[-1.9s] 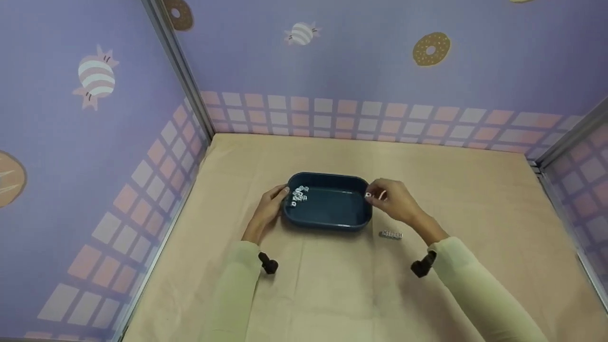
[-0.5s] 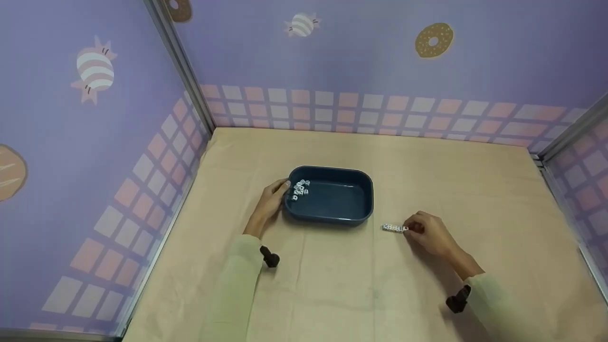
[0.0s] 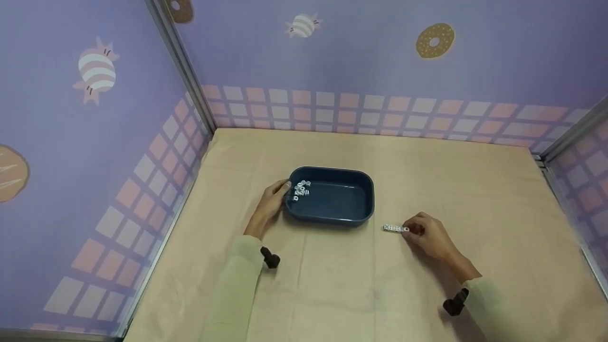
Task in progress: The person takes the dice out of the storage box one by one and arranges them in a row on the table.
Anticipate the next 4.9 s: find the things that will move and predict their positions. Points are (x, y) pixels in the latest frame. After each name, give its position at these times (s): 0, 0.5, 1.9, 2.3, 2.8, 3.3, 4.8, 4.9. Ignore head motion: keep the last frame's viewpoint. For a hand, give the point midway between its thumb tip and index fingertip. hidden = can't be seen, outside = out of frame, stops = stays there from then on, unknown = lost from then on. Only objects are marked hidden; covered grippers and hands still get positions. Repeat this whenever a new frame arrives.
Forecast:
small white die: hidden hidden hidden hidden (312, 198) (338, 194) (412, 229) (412, 229)
right hand: (400, 227) (397, 211) (305, 180) (305, 182) (309, 195) (335, 192) (406, 227) (405, 227)

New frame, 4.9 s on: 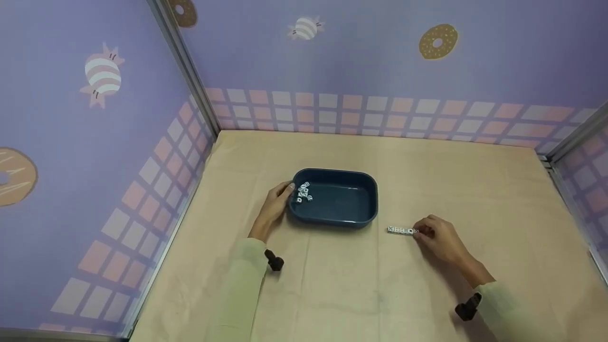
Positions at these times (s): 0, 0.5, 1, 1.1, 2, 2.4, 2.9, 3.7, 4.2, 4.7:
small white die: (310, 198) (310, 198) (310, 198) (310, 198) (310, 198) (310, 198) (309, 198) (311, 202) (314, 192) (341, 193)
right hand: (409, 229) (407, 229) (407, 228) (408, 228) (355, 192) (322, 183) (306, 189) (307, 199) (309, 191) (337, 191)

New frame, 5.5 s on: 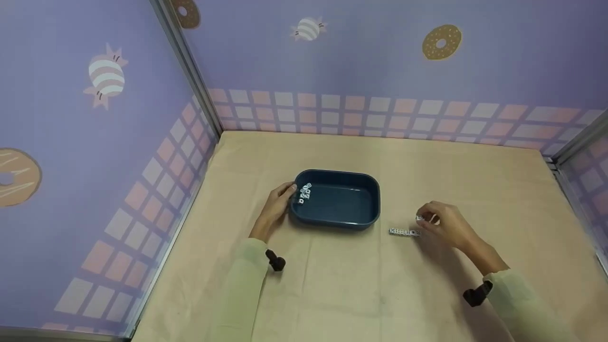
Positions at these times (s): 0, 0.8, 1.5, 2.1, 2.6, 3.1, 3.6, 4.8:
small white die: (419, 219) (422, 233) stops
right hand: (413, 216) (415, 232) (413, 231) (398, 214) (342, 198) (311, 184) (306, 189) (309, 195)

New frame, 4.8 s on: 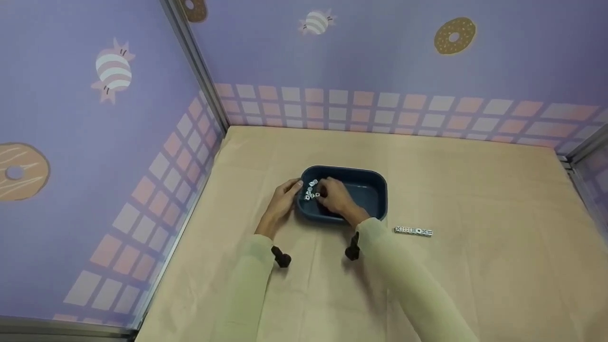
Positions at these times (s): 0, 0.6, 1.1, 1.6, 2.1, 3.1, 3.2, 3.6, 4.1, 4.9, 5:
small white die: (317, 195) (347, 190) (404, 201) (437, 225) (435, 232) stops
right hand: (315, 191) (342, 188) (398, 199) (430, 222) (431, 231) (427, 230) (426, 231) (423, 229) (392, 205) (317, 184) (316, 181)

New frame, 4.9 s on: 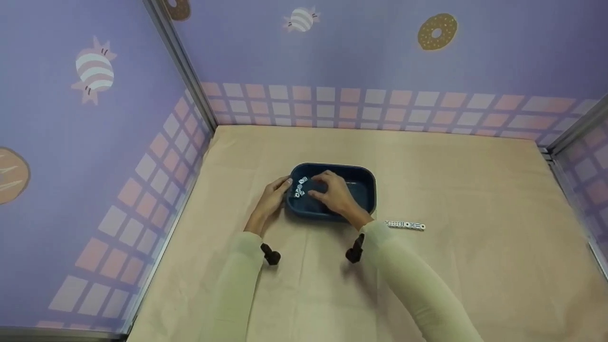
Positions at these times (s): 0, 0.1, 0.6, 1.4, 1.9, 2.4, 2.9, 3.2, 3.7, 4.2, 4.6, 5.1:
small white die: (302, 193) (302, 193) (302, 193) (302, 198) (312, 196) (380, 192) (428, 219) (428, 225) stops
right hand: (306, 182) (305, 178) (299, 186) (300, 194) (311, 195) (376, 190) (424, 217) (424, 223) (421, 224) (420, 223) (420, 224) (403, 206)

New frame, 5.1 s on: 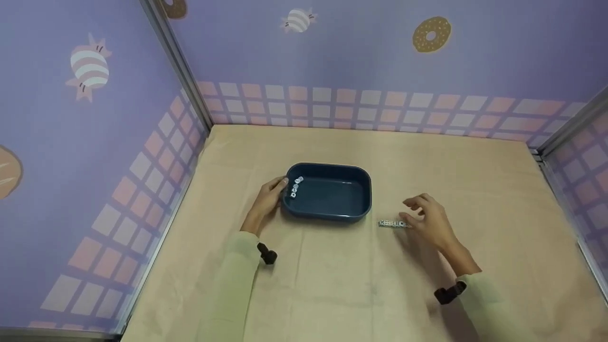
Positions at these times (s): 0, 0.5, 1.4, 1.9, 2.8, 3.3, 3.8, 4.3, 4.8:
small white die: (293, 195) (293, 195) (292, 195) (294, 198) (378, 182) (427, 212) (425, 224) stops
right hand: (397, 205) (324, 188) (291, 191) (290, 194) (372, 182) (421, 211) (421, 222) stops

